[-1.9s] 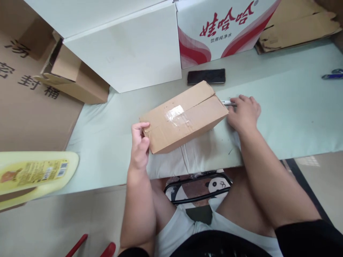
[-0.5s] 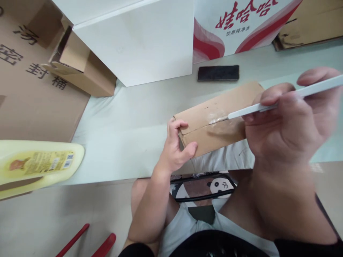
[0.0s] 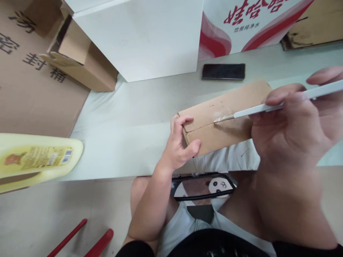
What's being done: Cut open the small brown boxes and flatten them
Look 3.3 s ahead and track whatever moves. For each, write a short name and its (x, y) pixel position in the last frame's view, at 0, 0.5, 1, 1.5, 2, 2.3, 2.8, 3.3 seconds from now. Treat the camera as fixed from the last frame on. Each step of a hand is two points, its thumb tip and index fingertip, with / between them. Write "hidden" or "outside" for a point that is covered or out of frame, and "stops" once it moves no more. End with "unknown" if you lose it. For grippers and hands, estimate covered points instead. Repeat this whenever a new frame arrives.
white utility knife: (284, 102) (287, 100) (287, 100) (288, 105) (289, 106) (290, 105) (293, 107) (292, 112)
right hand: (282, 92)/(303, 102) (273, 96)/(303, 92) (262, 103)/(284, 99) (285, 107)/(301, 86) (276, 114)/outside (258, 116)/(297, 85) (275, 125)/outside (257, 123)/outside

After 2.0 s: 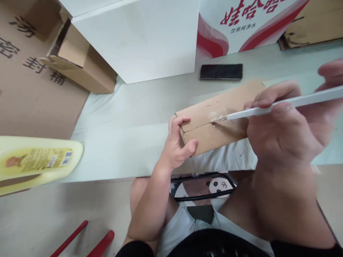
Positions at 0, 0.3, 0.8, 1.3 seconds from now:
right hand: (269, 114)/(335, 81) (251, 116)/(287, 85) (268, 124)/outside (251, 123)/(342, 80)

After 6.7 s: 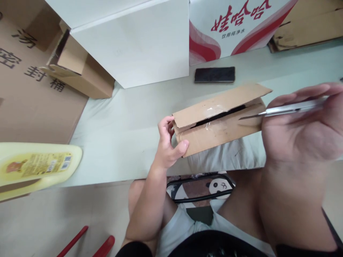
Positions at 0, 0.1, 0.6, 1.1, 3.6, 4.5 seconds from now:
small taped brown cardboard box: (219, 120) (219, 120) (220, 119) (221, 121) (184, 101) (182, 99)
white utility knife: (289, 109) (287, 110) (292, 109) (294, 115) hidden hidden
left hand: (186, 143)/(172, 119) (187, 143)/(172, 119) (189, 146)/(180, 133) (199, 160)/(186, 136) (159, 127)/(158, 116) (160, 125)/(149, 122)
right hand: (335, 85)/outside (328, 85)/outside (322, 98)/outside (336, 93)/outside (201, 124)/(212, 114) (205, 121)/(214, 113)

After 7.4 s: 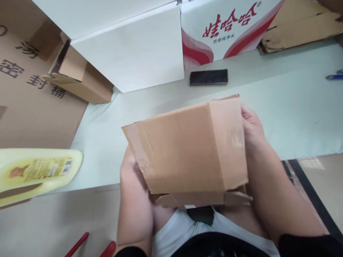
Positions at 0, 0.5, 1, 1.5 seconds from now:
small taped brown cardboard box: (189, 150) (172, 114) (175, 111) (181, 105)
right hand: (223, 112)/(222, 110) (239, 108)/(222, 107) (217, 116)/(213, 111) (220, 117)/(214, 111)

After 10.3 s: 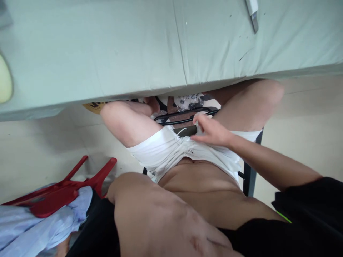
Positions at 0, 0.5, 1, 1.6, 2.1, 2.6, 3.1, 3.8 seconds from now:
small open brown cardboard box: hidden hidden hidden hidden hidden hidden outside (147, 2)
right hand: (191, 137)/(192, 124) (208, 147)/(209, 148) (217, 166)/(215, 171) (187, 98)/(185, 107) (96, 21)/(115, 45) outside unknown

